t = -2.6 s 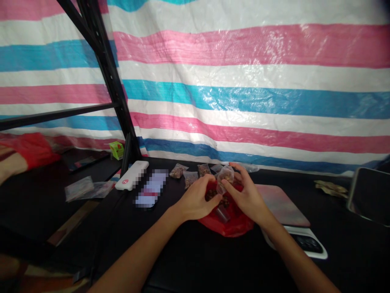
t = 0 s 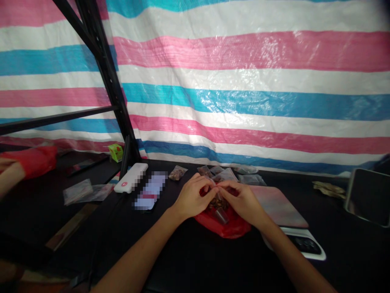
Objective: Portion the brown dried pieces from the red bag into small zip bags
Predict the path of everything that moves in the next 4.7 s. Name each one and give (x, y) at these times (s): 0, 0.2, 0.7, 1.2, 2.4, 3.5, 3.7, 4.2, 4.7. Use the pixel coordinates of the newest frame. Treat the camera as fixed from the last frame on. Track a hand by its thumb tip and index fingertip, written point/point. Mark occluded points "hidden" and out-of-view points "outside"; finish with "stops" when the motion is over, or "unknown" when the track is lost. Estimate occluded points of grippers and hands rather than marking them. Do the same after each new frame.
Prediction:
small clear zip bag: (214, 196) (216, 197) (215, 197) (215, 195) (215, 189) (220, 183) (220, 182) (221, 184) (222, 186)
left hand: (217, 189)/(214, 193) (218, 188)/(215, 194) (215, 187)/(216, 194) (213, 190)/(213, 197) (211, 189)/(211, 195) (224, 207)/(220, 186) (224, 208)/(216, 182) (224, 209)/(217, 188) (227, 211)/(219, 188)
right hand: (217, 188)/(214, 188) (217, 190)/(212, 189) (217, 191)/(215, 192) (216, 193)/(216, 198) (225, 186)/(220, 184) (221, 189)/(225, 170) (221, 188)/(224, 171) (225, 187)/(226, 171) (226, 191)/(225, 177)

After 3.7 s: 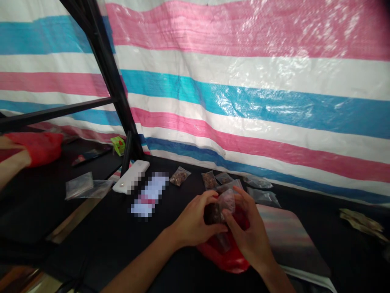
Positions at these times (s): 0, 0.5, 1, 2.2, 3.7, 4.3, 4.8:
small clear zip bag: (225, 203) (226, 206) (227, 207) (254, 200) (261, 197) hidden hidden
small clear zip bag: (180, 177) (180, 177) (180, 177) (180, 177) (204, 179) (226, 209) (222, 215)
left hand: (226, 232)/(220, 198) (227, 233)/(221, 206) (229, 237)/(224, 205) (204, 197)/(209, 194) (195, 187)/(199, 183) (213, 211)/(226, 208) (223, 216)/(225, 216)
right hand: (226, 210)/(232, 188) (231, 210)/(234, 189) (231, 213)/(232, 196) (258, 206)/(253, 191) (268, 203)/(262, 187) (236, 210)/(234, 195) (228, 215)/(221, 199)

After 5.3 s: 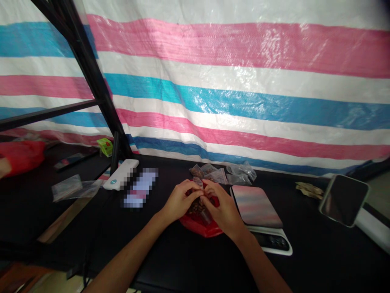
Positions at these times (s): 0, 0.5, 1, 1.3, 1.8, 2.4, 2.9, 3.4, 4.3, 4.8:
small clear zip bag: (200, 189) (201, 189) (201, 187) (206, 190) (210, 183) (208, 184) (215, 185) (241, 176) hidden hidden
red plastic bag of brown dried pieces: (204, 213) (204, 213) (204, 213) (204, 213) (204, 213) (204, 213) (204, 213) (205, 209) (208, 203) (206, 213)
left hand: (202, 191)/(203, 193) (204, 196)/(204, 197) (203, 194)/(204, 198) (201, 197)/(202, 201) (200, 196)/(206, 194) (206, 203)/(204, 180) (202, 197)/(199, 178) (185, 201)/(184, 188) (201, 194)/(207, 186) (206, 195)/(213, 196)
right hand: (203, 196)/(201, 182) (205, 199)/(202, 181) (207, 197)/(202, 181) (215, 194)/(210, 182) (210, 191)/(217, 170) (207, 195)/(215, 171) (221, 186)/(216, 179) (248, 180)/(245, 164) (230, 192)/(220, 184) (223, 175)/(220, 168)

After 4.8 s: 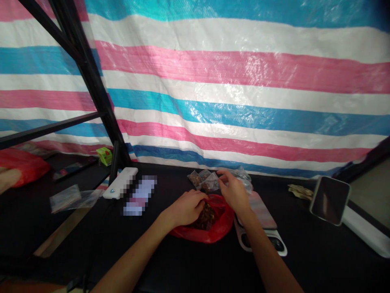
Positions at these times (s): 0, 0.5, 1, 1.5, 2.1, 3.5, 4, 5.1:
small clear zip bag: (211, 181) (203, 183) (200, 190) (200, 189) (205, 191) hidden hidden hidden
small clear zip bag: (195, 178) (195, 178) (195, 178) (195, 178) (195, 178) (195, 178) (194, 183) (195, 187)
red plastic bag of brown dried pieces: (204, 218) (197, 221) stops
left hand: (204, 201)/(210, 202) (205, 186)/(203, 192) (202, 189)/(200, 193) (199, 193)/(196, 196) (198, 205)/(197, 209) (195, 189)/(199, 182) (191, 191)/(191, 189) (199, 190)/(195, 195)
right hand: (220, 180)/(217, 174) (202, 189)/(203, 179) (201, 190)/(201, 181) (202, 190)/(200, 178) (208, 183)/(207, 173) (220, 191)/(209, 179) (204, 192)/(199, 192) (200, 191)/(199, 183)

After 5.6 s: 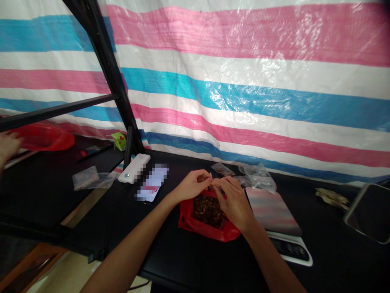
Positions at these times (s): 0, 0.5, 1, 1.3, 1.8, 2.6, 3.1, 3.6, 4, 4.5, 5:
small clear zip bag: (211, 181) (214, 181) (212, 188) (212, 187) (213, 188) (215, 181) (219, 184) (220, 188) (215, 188) (212, 192) (211, 172)
left hand: (216, 180)/(212, 183) (217, 184)/(213, 187) (218, 186)/(212, 188) (217, 187)/(212, 188) (215, 192)/(211, 192) (215, 188)/(208, 191) (208, 187)/(204, 190) (214, 188)/(209, 179) (216, 208)/(217, 186) (215, 203)/(218, 197) (209, 176)/(207, 170)
right hand: (216, 187)/(209, 186) (214, 186)/(214, 173) (212, 187)/(214, 173) (209, 190)/(212, 171) (212, 187)/(214, 171) (214, 184)/(218, 168) (226, 178)/(223, 165) (218, 182)/(217, 171) (214, 188)/(216, 174) (217, 185)/(219, 186) (234, 175)/(231, 171)

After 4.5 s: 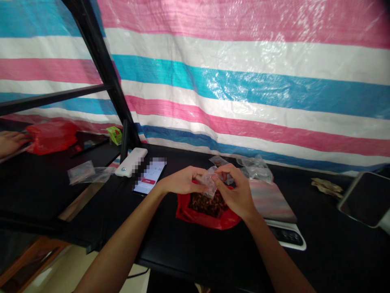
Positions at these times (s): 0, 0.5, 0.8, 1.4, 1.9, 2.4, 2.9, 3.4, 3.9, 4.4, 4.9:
small clear zip bag: (209, 181) (208, 162) (202, 168) (213, 170) (213, 170) (213, 170) (217, 166) (228, 162) stops
small clear zip bag: (218, 161) (218, 161) (218, 161) (233, 154) (217, 158) (205, 168) (204, 163) (210, 163) (207, 164) (211, 174) (212, 177)
left hand: (212, 193)/(216, 188) (206, 168)/(205, 162) (204, 170)/(198, 161) (203, 173)/(207, 172) (209, 169)/(209, 161) (206, 168)/(204, 170) (204, 164)/(203, 164) (213, 169)/(209, 170) (213, 172)/(207, 171) (214, 174)/(209, 177) (212, 175)/(210, 178)
right hand: (214, 176)/(216, 177) (231, 166)/(228, 163) (224, 173)/(222, 173) (229, 166)/(232, 153) (228, 171)/(223, 154) (232, 169)/(231, 176) (214, 177)/(211, 175) (210, 177)/(212, 170) (212, 176)/(212, 174) (213, 176)/(212, 178) (212, 176)/(211, 180)

